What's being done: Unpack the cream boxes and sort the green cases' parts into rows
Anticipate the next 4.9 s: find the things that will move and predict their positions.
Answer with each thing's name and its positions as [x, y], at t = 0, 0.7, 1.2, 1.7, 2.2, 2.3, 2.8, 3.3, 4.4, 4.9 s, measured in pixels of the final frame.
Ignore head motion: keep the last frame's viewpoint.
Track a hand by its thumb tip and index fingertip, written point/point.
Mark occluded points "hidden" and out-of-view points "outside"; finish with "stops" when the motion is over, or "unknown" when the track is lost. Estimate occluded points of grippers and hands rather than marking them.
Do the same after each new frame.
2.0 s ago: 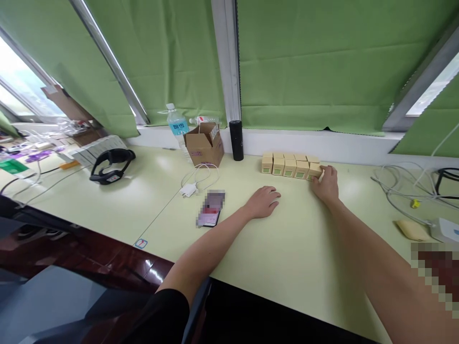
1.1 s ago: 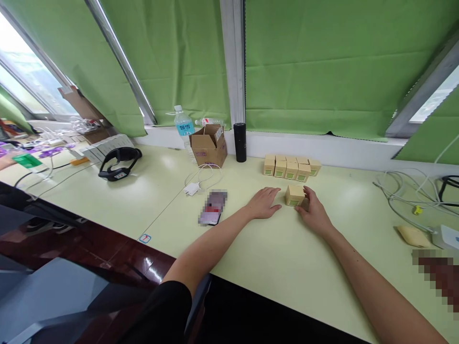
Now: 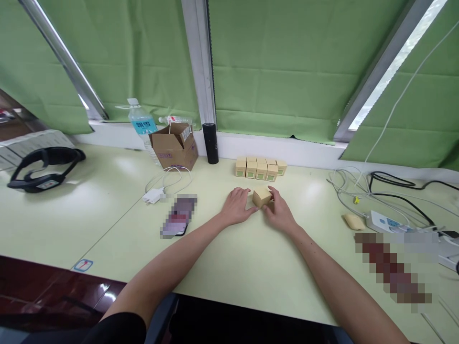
left hand: [258, 209]/[252, 194] [249, 208]/[260, 194] [252, 208]/[261, 197] [258, 207]/[263, 197] [255, 207]/[259, 194] [255, 207]/[259, 194] [255, 206]/[259, 192] [255, 201]/[257, 189] [256, 204]/[264, 187] [255, 205]/[270, 194]
right hand: [266, 207]/[267, 187] [265, 202]/[267, 190] [265, 207]/[267, 190] [264, 207]/[267, 190] [274, 200]/[279, 185] [272, 200]/[277, 185] [269, 207]/[269, 204] [265, 207]/[258, 199] [271, 199]/[268, 196] [268, 202]/[265, 204]

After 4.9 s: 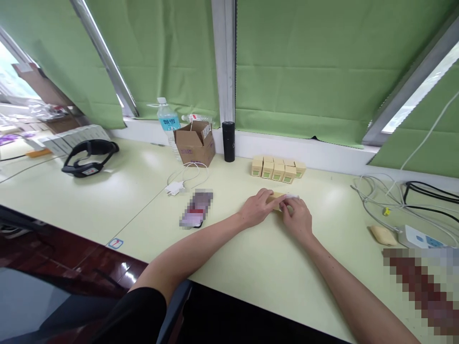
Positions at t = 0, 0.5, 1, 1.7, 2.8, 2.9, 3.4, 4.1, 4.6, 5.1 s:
small cream box: [278, 201] [276, 199] [264, 186] [265, 183] [282, 193] [282, 193] [284, 190] [284, 191] [281, 192] [281, 195]
left hand: [269, 206]/[286, 196] [267, 204]/[283, 194] [263, 195]/[263, 176] [256, 182]/[258, 178] [276, 205]/[275, 187] [276, 205]/[274, 187] [271, 212]/[273, 189] [272, 201]/[270, 187] [274, 204]/[271, 188] [274, 200]/[270, 187]
right hand: [283, 204]/[280, 206] [286, 200]/[284, 202] [307, 193]/[305, 197] [298, 195]/[293, 192] [283, 197]/[285, 196] [283, 198]/[285, 196] [286, 197]/[282, 196] [285, 197]/[280, 200] [284, 198]/[277, 198] [280, 200]/[279, 198]

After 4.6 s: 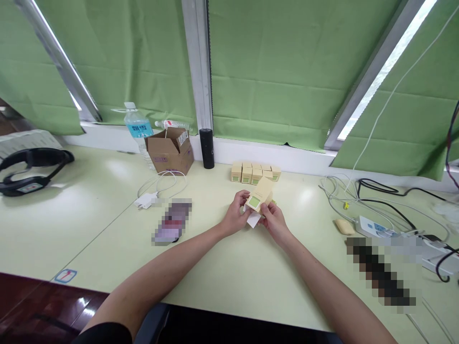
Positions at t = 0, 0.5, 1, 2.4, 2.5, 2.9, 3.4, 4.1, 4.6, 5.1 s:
small cream box: [259, 197] [258, 200] [259, 202] [222, 188] [223, 188] [215, 187] [214, 183] [218, 187] stops
small green case: hidden hidden hidden [270, 203] [270, 203] [270, 203] [270, 203] [258, 208] [264, 204] [242, 189]
clear plastic cover: hidden hidden hidden hidden hidden [269, 209] [269, 209] [257, 214] stops
left hand: [254, 209]/[250, 194] [254, 205]/[249, 192] [253, 204]/[247, 211] [238, 201]/[231, 194] [240, 204]/[231, 195] [226, 199]/[222, 194] [228, 198]/[225, 185] [260, 218]/[257, 210] [259, 212]/[259, 193] [242, 190]/[239, 184]
right hand: [262, 202]/[257, 203] [259, 205]/[259, 202] [260, 205]/[259, 203] [249, 213]/[249, 215] [249, 213]/[249, 215] [248, 216]/[247, 218] [278, 200]/[276, 198] [263, 208]/[259, 208] [269, 201]/[266, 202] [261, 218]/[259, 201]

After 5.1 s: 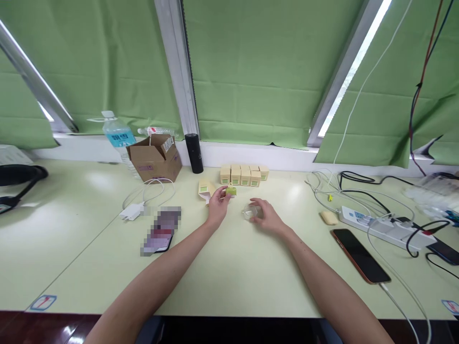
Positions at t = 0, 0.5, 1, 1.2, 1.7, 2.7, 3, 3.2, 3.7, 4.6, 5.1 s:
small green case: [231, 191] [233, 192] [234, 193] [234, 192] [242, 199] [244, 203] [243, 204] [244, 204] [243, 204] [246, 204] [239, 198]
clear plastic cover: [250, 213] [277, 199] stops
small pale pink roller: hidden hidden hidden hidden hidden [248, 207] [248, 208] [249, 208] [247, 207] [252, 204] [268, 194]
left hand: [232, 192]/[229, 186] [232, 193]/[229, 188] [234, 193]/[231, 189] [234, 193]/[230, 190] [242, 197]/[240, 203] [244, 206]/[248, 200] [244, 206]/[249, 202] [244, 206]/[249, 203] [242, 205]/[248, 203] [250, 210]/[250, 200] [241, 203]/[239, 193]
right hand: [253, 218]/[250, 201] [279, 201]/[280, 194] [279, 202]/[279, 192] [282, 202]/[283, 190] [244, 213]/[238, 201] [249, 210]/[243, 202] [248, 212]/[244, 202] [249, 212]/[244, 203] [249, 210]/[244, 203] [251, 207]/[248, 201] [268, 197]/[268, 189]

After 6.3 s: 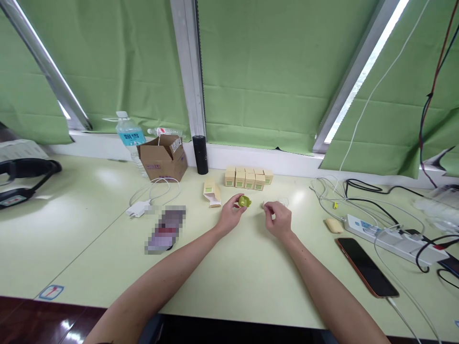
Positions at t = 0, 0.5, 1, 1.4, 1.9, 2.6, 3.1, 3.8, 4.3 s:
small green case: [244, 202] [253, 208] [253, 210] [253, 211] [256, 209] [251, 214] [254, 212] [263, 204] [248, 204]
left hand: [245, 207]/[244, 195] [250, 211]/[249, 198] [250, 210]/[247, 210] [249, 211]/[246, 211] [249, 208]/[250, 203] [245, 212]/[250, 216] [248, 212]/[251, 211] [244, 211]/[247, 205] [247, 208]/[250, 198]
right hand: [266, 208]/[263, 208] [254, 214]/[252, 203] [254, 217]/[252, 205] [251, 217]/[250, 206] [254, 214]/[252, 201] [251, 220]/[246, 207] [253, 219]/[249, 205] [262, 211]/[262, 199] [253, 213]/[254, 199]

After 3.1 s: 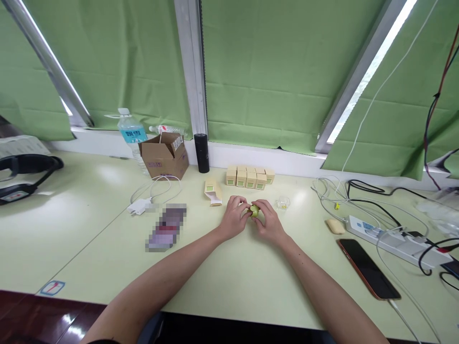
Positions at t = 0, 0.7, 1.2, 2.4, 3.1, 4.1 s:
small green case: [255, 211] [264, 203] [250, 203] [227, 197] stops
left hand: [249, 212]/[252, 210] [244, 210]/[248, 204] [248, 208]/[251, 197] [239, 212]/[246, 212] [240, 214]/[245, 218] [240, 216]/[246, 218]
right hand: [254, 219]/[250, 204] [263, 210]/[263, 199] [254, 212]/[256, 198] [260, 210]/[253, 208] [268, 186]/[263, 186] [272, 183]/[267, 173]

